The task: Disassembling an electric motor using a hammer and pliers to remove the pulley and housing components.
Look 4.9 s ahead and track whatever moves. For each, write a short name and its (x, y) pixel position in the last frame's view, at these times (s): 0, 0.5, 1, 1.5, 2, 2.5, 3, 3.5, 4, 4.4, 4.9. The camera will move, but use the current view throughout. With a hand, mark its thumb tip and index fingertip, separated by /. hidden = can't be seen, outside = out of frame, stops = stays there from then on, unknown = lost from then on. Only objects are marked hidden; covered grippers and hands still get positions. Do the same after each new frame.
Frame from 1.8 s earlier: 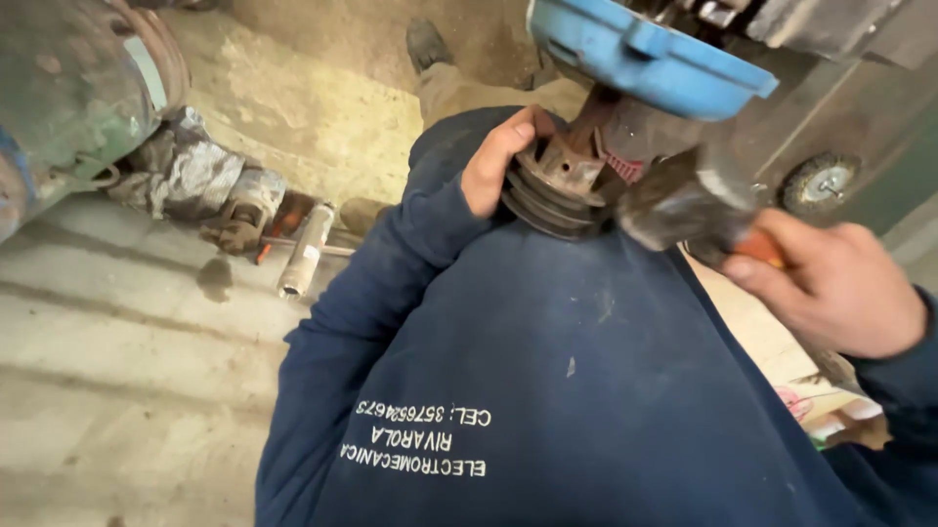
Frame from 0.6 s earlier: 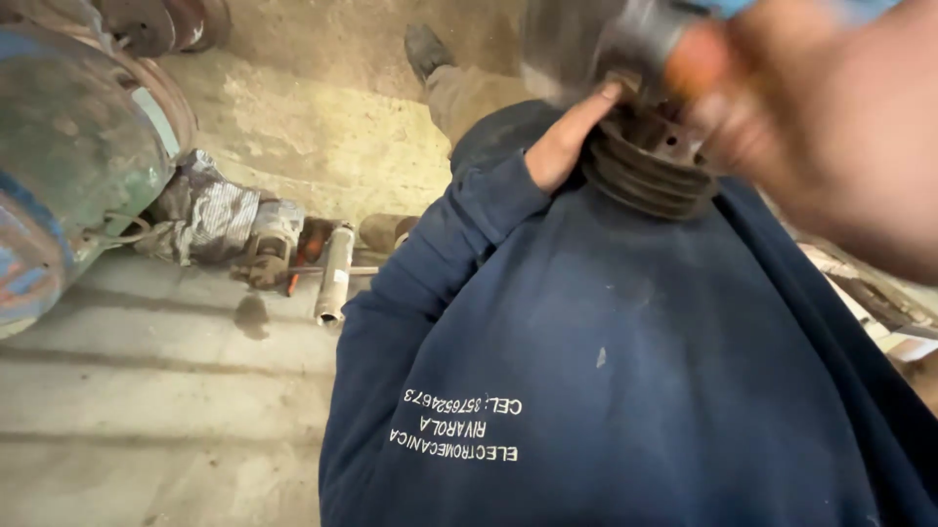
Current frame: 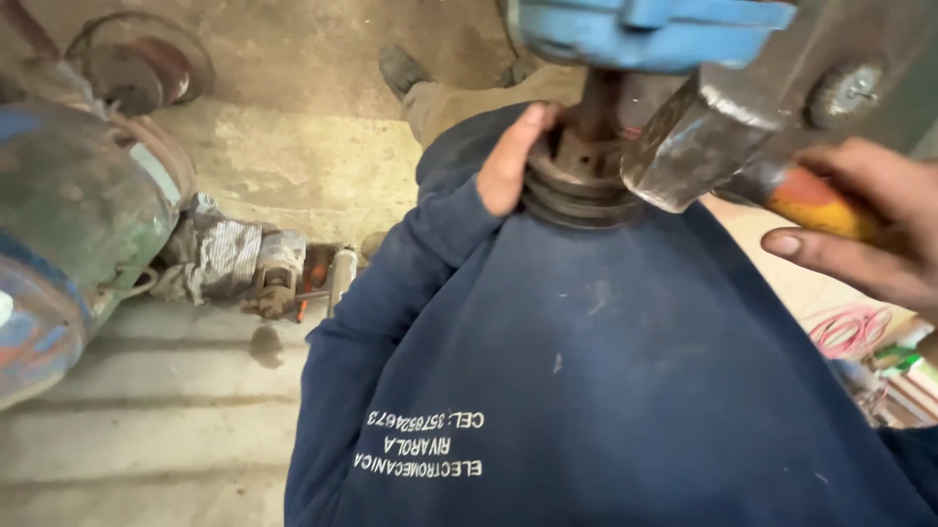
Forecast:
small sledge hammer with yellow-orange handle: (744, 161) (724, 190) (781, 155) (541, 80) (489, 76) (786, 169) (763, 93) (778, 81) stops
rusty grooved belt pulley: (580, 179) (577, 181) (576, 173) (581, 157) (586, 159) (588, 202) (653, 250) (611, 290) (450, 347) (432, 369) (462, 305)
left hand: (535, 111)/(582, 121) (525, 110)/(580, 122) (523, 110)/(572, 123) (539, 99)/(572, 102) (553, 105)/(589, 105) (557, 176)/(594, 158) (639, 289)/(654, 221) (609, 323)/(617, 266) (440, 379)/(452, 323) (411, 400)/(429, 365) (445, 353)/(457, 293)
right hand: (780, 250)/(792, 169) (792, 257)/(780, 182) (792, 227)/(809, 164) (640, 165)/(565, 58) (593, 187)/(510, 106) (788, 255)/(800, 152) (758, 126)/(780, 69) (645, 310)/(632, 295) (520, 316)/(527, 291) (706, 188)/(685, 186) (522, 310)/(495, 267)

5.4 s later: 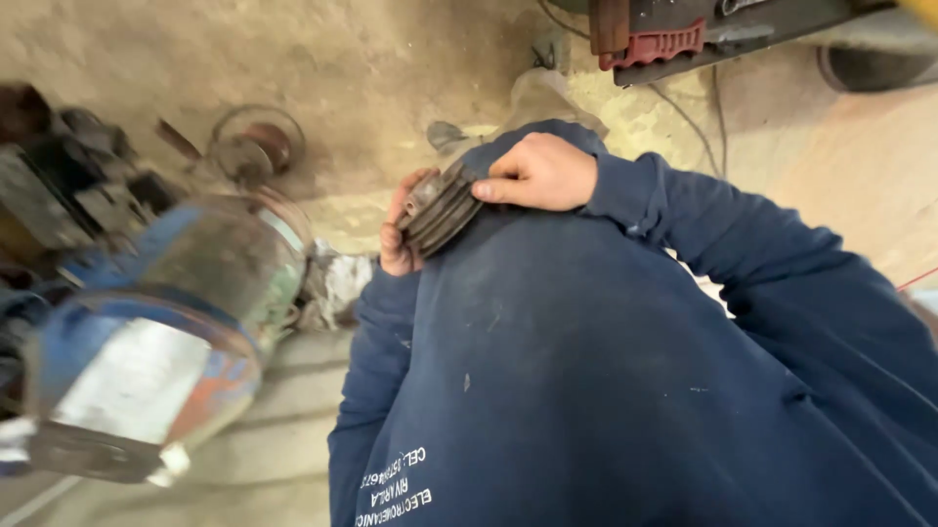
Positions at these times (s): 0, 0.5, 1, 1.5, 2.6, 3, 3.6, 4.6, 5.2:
rusty grooved belt pulley: (440, 209) (423, 137) (287, 30) (240, 18) outside outside outside hidden hidden
pliers with red and blue handles: hidden hidden hidden hidden hidden hidden hidden (591, 143) (632, 109)
left hand: (394, 236)/(430, 171) (372, 141)/(411, 100) outside outside outside outside outside (528, 107)/(541, 80) (641, 135)/(651, 130)
right hand: (480, 196)/(514, 202) (598, 88)/(633, 73) (587, 65)/(633, 71) (600, 13)/outside (539, 66)/(548, 43) unknown

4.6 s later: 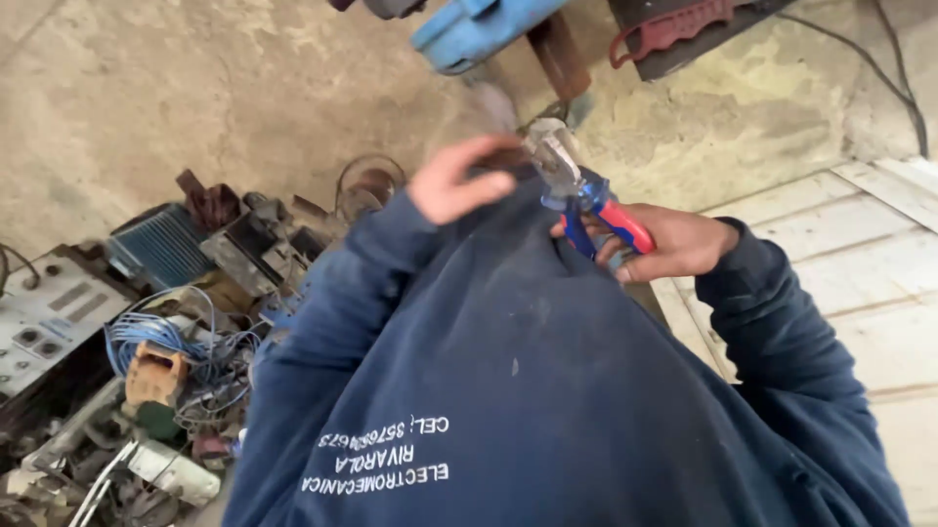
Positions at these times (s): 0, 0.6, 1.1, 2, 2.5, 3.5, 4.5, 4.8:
pliers with red and blue handles: (583, 193) (608, 160) (593, 147) (588, 181) (595, 158) (590, 147) (568, 198) (567, 179)
left hand: (502, 187)/(518, 150) (609, 193)/(630, 177) (602, 174)/(625, 145) (606, 186)/(622, 167) (610, 157)/(627, 137) (609, 119)/(634, 120) (574, 210)/(586, 176) (587, 193)/(583, 159)
right hand: (619, 284)/(570, 231) (637, 267)/(594, 205) (628, 253)/(562, 187) (617, 271)/(570, 230) (623, 255)/(569, 188) (629, 238)/(557, 201) (596, 277)/(555, 245) (605, 258)/(565, 237)

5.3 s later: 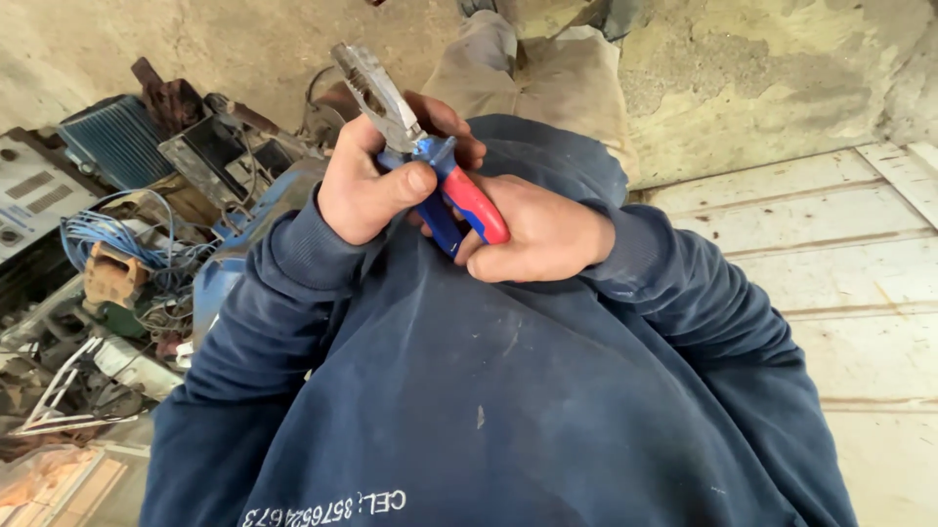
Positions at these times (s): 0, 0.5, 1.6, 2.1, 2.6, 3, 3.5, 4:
pliers with red and blue handles: (425, 151) (440, 145) (492, 176) (510, 170) (518, 170) (533, 158) (514, 137) (659, 36)
left hand: (421, 180)/(451, 123) (446, 181)/(454, 109) (399, 199)/(410, 166) (409, 203)/(417, 172) (418, 207)/(425, 177) (436, 193)/(441, 163) (430, 144)/(433, 120) (380, 50)/(385, 34)
right hand: (472, 266)/(431, 232) (476, 246)/(447, 208) (473, 195)/(501, 182) (491, 187)/(518, 176) (500, 187)/(525, 175) (516, 175)/(540, 163) (489, 178)/(508, 157) (590, 98)/(700, 63)

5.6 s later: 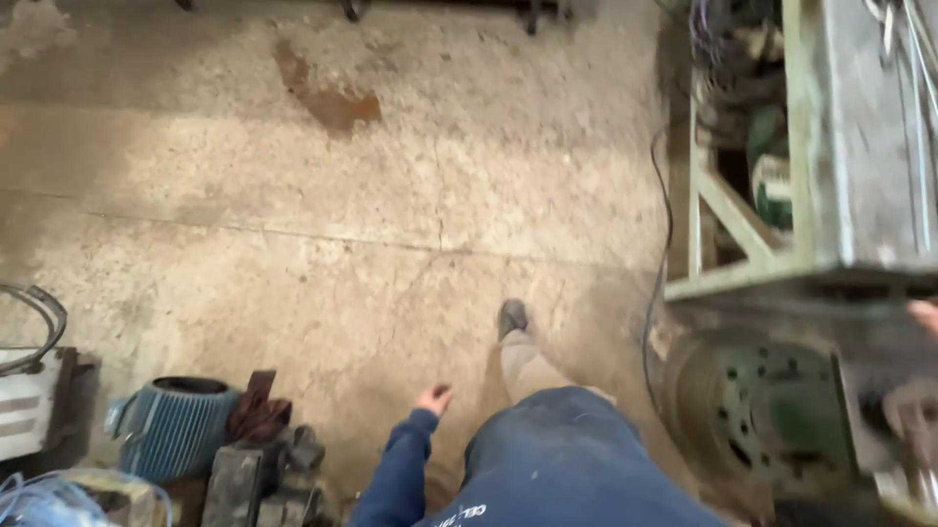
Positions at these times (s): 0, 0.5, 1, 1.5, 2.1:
left hand: (457, 384)/(454, 378) (378, 274)/(380, 275) (272, 104)/(272, 109) outside outside
right hand: (827, 260)/(856, 232) (380, 118)/(368, 109) (466, 74)/(475, 77) outside outside

